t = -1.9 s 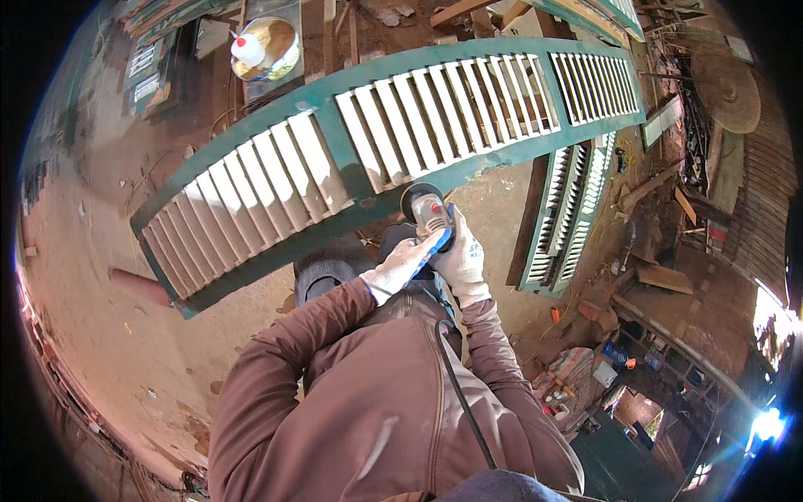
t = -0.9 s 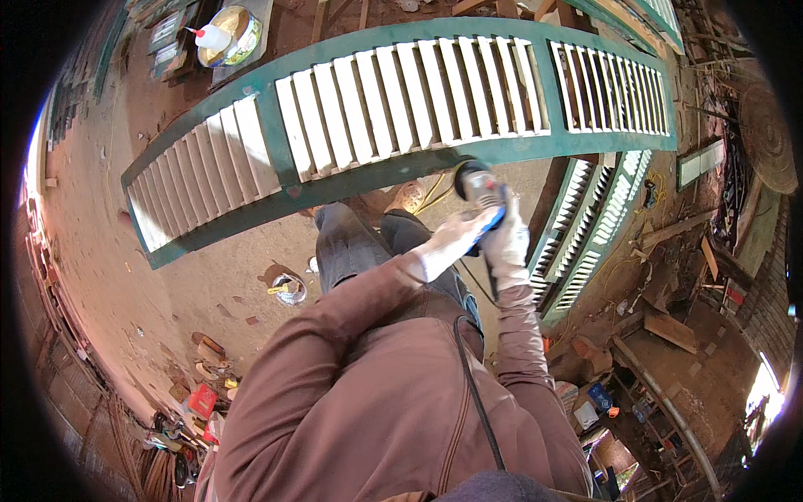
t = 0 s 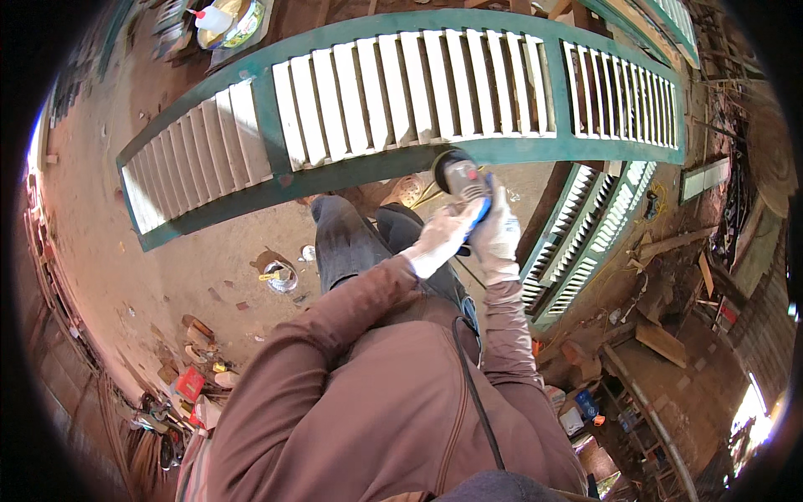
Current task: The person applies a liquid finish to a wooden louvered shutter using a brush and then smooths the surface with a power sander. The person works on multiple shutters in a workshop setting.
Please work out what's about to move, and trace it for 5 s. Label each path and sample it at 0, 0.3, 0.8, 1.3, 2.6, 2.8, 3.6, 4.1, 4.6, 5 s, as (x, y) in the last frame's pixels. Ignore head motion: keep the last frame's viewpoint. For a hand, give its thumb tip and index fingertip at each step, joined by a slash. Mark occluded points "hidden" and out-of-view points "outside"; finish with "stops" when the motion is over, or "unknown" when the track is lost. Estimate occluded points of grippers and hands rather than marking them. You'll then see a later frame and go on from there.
gray corded power sander: (465, 183) (453, 189) (495, 183) (462, 180) (401, 201) (436, 190) (415, 191) (493, 192) (467, 183) (436, 188)
left hand: (481, 203)/(480, 215) (464, 220)/(468, 216) (500, 210)/(499, 217) (474, 201)/(479, 202) (417, 232)/(421, 220) (450, 212)/(454, 216) (424, 215)/(432, 219) (507, 214)/(501, 222) (478, 207)/(482, 210) (450, 211)/(456, 215)
right hand: (471, 205)/(492, 174) (450, 216)/(477, 181) (485, 202)/(515, 176) (465, 202)/(487, 168) (407, 222)/(423, 181) (436, 213)/(459, 174) (422, 215)/(438, 175) (484, 207)/(517, 184) (468, 206)/(493, 176) (441, 214)/(465, 176)

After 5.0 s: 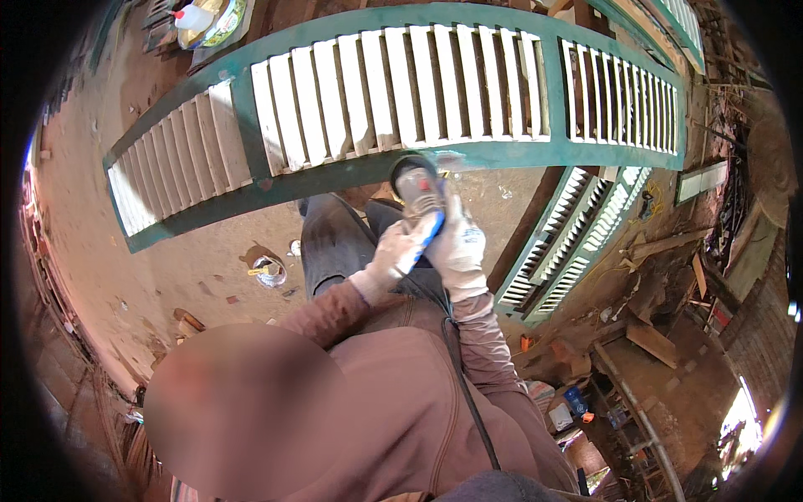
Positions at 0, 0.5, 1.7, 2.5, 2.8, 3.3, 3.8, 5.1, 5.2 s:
gray corded power sander: (420, 193) (471, 185) (562, 173) (555, 193) (539, 123) (521, 23) (508, 8) (535, 25) (529, 28)
left hand: (434, 219)/(441, 221) (472, 218)/(476, 215) (576, 189)/(561, 198) (563, 221)/(549, 212) (540, 138)/(524, 154) (511, 24)/(510, 29) (501, 5)/(496, 18) (543, 25)/(527, 34) (533, 25)/(517, 35)
right hand: (425, 221)/(450, 181) (464, 210)/(495, 178) (554, 185)/(584, 170) (539, 202)/(574, 198) (524, 139)/(568, 131) (506, 38)/(546, 29) (496, 28)/(533, 12) (525, 42)/(547, 33) (526, 45)/(548, 34)

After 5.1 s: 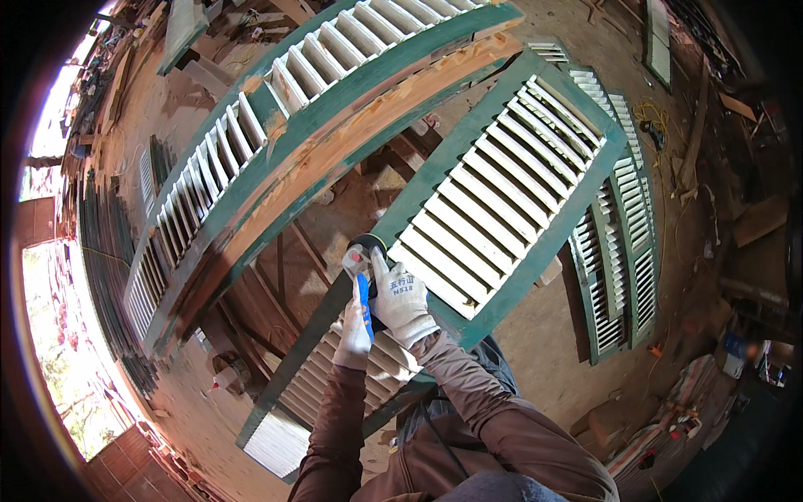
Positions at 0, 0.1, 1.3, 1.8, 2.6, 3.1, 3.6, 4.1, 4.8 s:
gray corded power sander: (363, 267) (364, 272) (343, 384) (360, 406) (365, 279) (364, 269) (330, 305) (364, 346) (492, 406)
left hand: (357, 283)/(370, 270) (356, 283)/(370, 273) (433, 416)/(430, 406) (425, 438)/(428, 424) (362, 284)/(374, 292) (361, 279)/(371, 286) (332, 325)/(350, 314) (411, 413)/(411, 395) (490, 457)/(493, 437)
right hand: (371, 292)/(379, 251) (372, 295)/(380, 253) (348, 419)/(339, 367) (362, 436)/(359, 393) (369, 312)/(381, 258) (367, 304)/(381, 251) (340, 332)/(347, 278) (352, 386)/(377, 323) (472, 431)/(510, 381)

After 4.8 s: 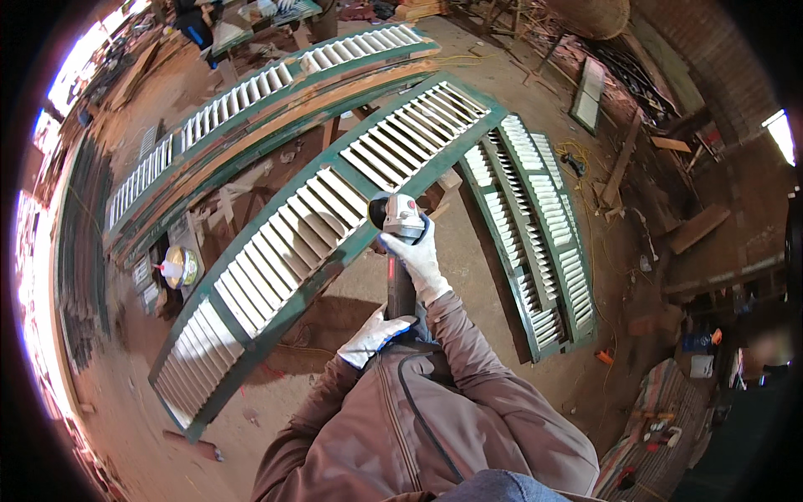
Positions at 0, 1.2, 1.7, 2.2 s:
gray corded power sander: (401, 226) (515, 241) (521, 234) (512, 231)
left hand: (410, 322)/(411, 305) (428, 327)/(419, 328) (341, 397)/(338, 404) (290, 499)/(295, 492)
right hand: (384, 237)/(416, 212) (534, 225)/(514, 223) (537, 219)/(517, 218) (497, 236)/(501, 227)

